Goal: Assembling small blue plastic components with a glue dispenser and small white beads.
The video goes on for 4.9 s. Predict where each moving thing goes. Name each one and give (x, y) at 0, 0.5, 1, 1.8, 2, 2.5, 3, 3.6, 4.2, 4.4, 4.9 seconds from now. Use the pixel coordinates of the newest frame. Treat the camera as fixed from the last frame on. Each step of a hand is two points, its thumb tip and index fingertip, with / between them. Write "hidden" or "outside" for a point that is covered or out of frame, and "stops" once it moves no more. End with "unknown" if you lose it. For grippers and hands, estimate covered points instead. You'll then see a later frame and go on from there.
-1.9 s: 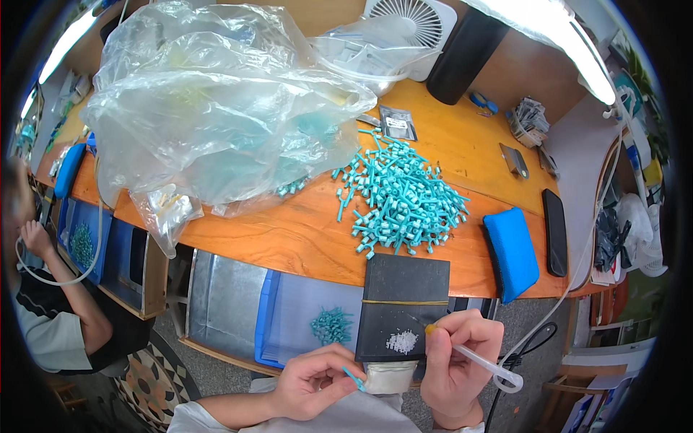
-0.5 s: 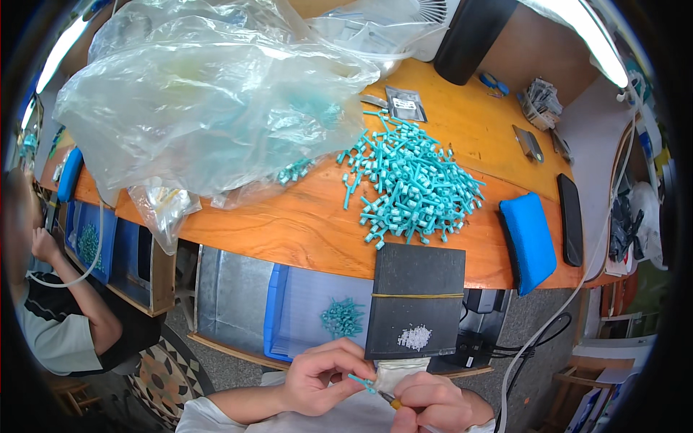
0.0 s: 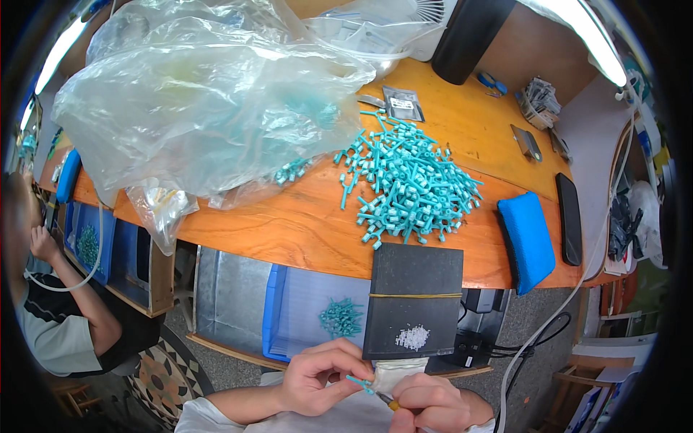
needle-tipped dispenser pen with tube: (416, 421) (416, 422) (422, 423) (429, 413) (430, 411) (417, 424) (416, 425) (429, 423) (463, 353) stops
right hand: (396, 413)/(419, 421) (398, 414)/(418, 422) (403, 414)/(424, 422) (411, 390)/(432, 404) (412, 391)/(432, 406) (399, 416)/(423, 425) (397, 416)/(423, 427) (406, 409)/(430, 419) (441, 338)/(464, 340) stops

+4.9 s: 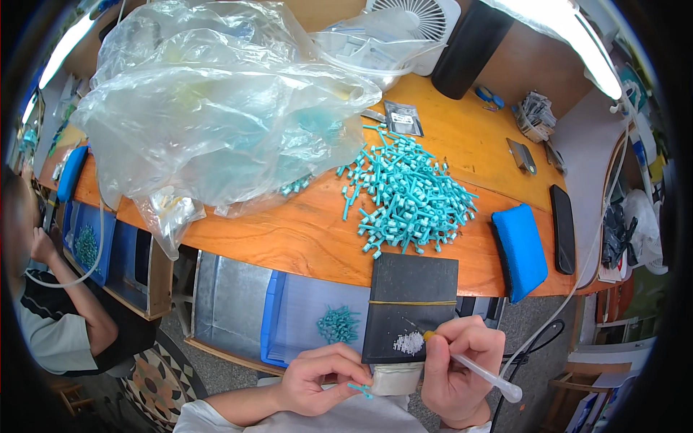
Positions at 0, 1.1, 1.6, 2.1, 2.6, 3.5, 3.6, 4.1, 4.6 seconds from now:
needle-tipped dispenser pen with tube: (457, 356) (411, 426) (406, 427) (459, 367) (460, 347) (439, 389) (439, 383) stops
small turquoise plastic component: (361, 389) (357, 391) (357, 390) (354, 385) (355, 379) (363, 368) (367, 368) (374, 369) (374, 368)
right hand: (435, 341)/(456, 344) (395, 416)/(413, 425) (392, 415)/(410, 424) (431, 356)/(459, 356) (438, 332)/(459, 335) (409, 384)/(434, 375) (412, 379)/(435, 371) (418, 372)/(439, 368) (414, 371)/(438, 368)

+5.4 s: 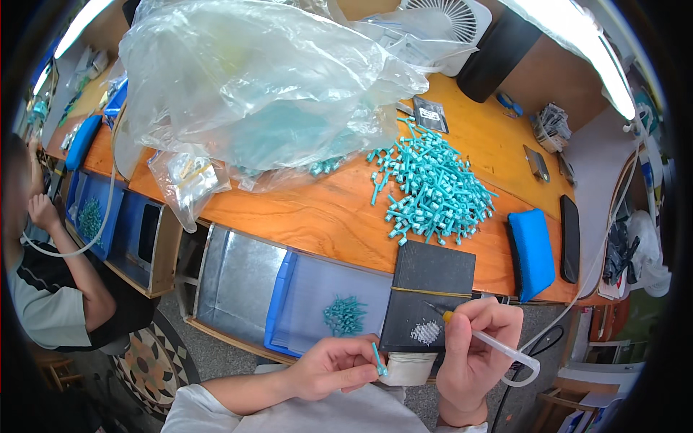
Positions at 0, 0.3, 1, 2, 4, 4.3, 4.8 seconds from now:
needle-tipped dispenser pen with tube: (476, 333) (477, 334) (457, 382) (457, 379) (467, 343) (468, 343) (476, 362)
right hand: (460, 316)/(477, 325) (460, 316)/(476, 324) (430, 373)/(453, 372) (430, 372)/(453, 370) (447, 326)/(466, 334) (448, 326)/(467, 334) (454, 344)/(474, 350)

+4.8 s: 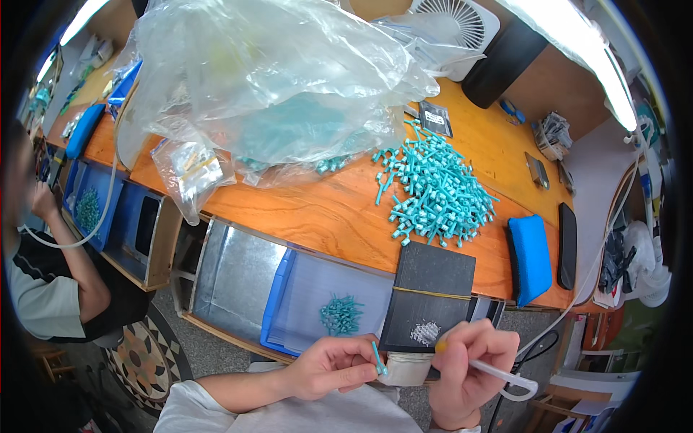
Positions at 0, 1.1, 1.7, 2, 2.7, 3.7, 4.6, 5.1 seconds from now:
needle-tipped dispenser pen with tube: (474, 363) (448, 384) (490, 366) (486, 369) (487, 370) (491, 371) (494, 374) (489, 384)
small turquoise plastic component: (379, 358) hidden (336, 319) hidden hidden hidden hidden hidden
small turquoise plastic component: (380, 192) (380, 192) (380, 192) (380, 192) (380, 192) (373, 220) (367, 236) (344, 345)
right hand: (453, 344)/(472, 350) (426, 372)/(447, 371) (474, 344)/(488, 354) (470, 346)/(485, 354) (468, 350)/(484, 358) (477, 352)/(488, 359) (481, 354)/(491, 360) (473, 372)/(489, 378)

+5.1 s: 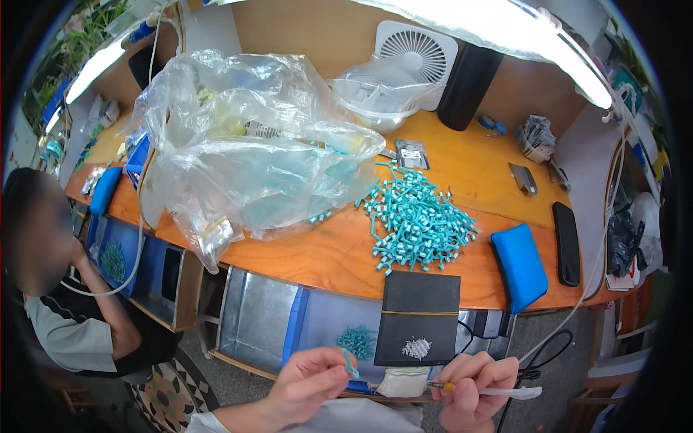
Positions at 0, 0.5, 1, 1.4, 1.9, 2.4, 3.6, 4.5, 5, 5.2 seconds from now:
needle-tipped dispenser pen with tube: (482, 391) (443, 406) (436, 404) (436, 403) (458, 399) (469, 382) (433, 404) (467, 384) (434, 406) (433, 407)
small turquoise plastic component: (350, 364) (378, 375) (380, 377) (381, 379) (377, 377) (377, 376) (383, 379) stops
left hand: (339, 369)/(348, 369) (370, 382)/(379, 383) (374, 388)/(382, 382) stops
right hand: (464, 380)/(482, 385) (418, 395)/(438, 406) (413, 392)/(433, 403) (414, 391)/(434, 403) (437, 389)/(457, 397) (452, 366)/(470, 371) (411, 391)/(432, 404) (451, 366)/(470, 374) (415, 393)/(436, 408) (413, 392)/(434, 407)

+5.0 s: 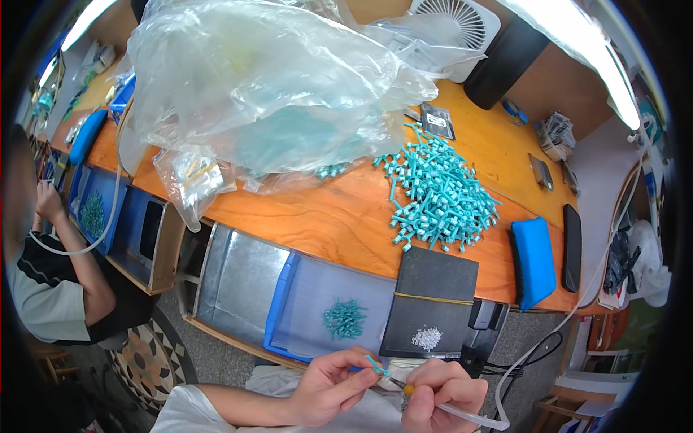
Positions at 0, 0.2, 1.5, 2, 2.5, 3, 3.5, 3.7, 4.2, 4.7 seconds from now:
needle-tipped dispenser pen with tube: (439, 404) (437, 404) (481, 379) (441, 407) (439, 404) (480, 389) (482, 388) (483, 388) (440, 409) (437, 408)
right hand: (419, 388)/(439, 405) (417, 387)/(437, 405) (468, 359)/(482, 369) (422, 394)/(443, 405) (416, 388)/(438, 400) (463, 371)/(477, 382) unknown

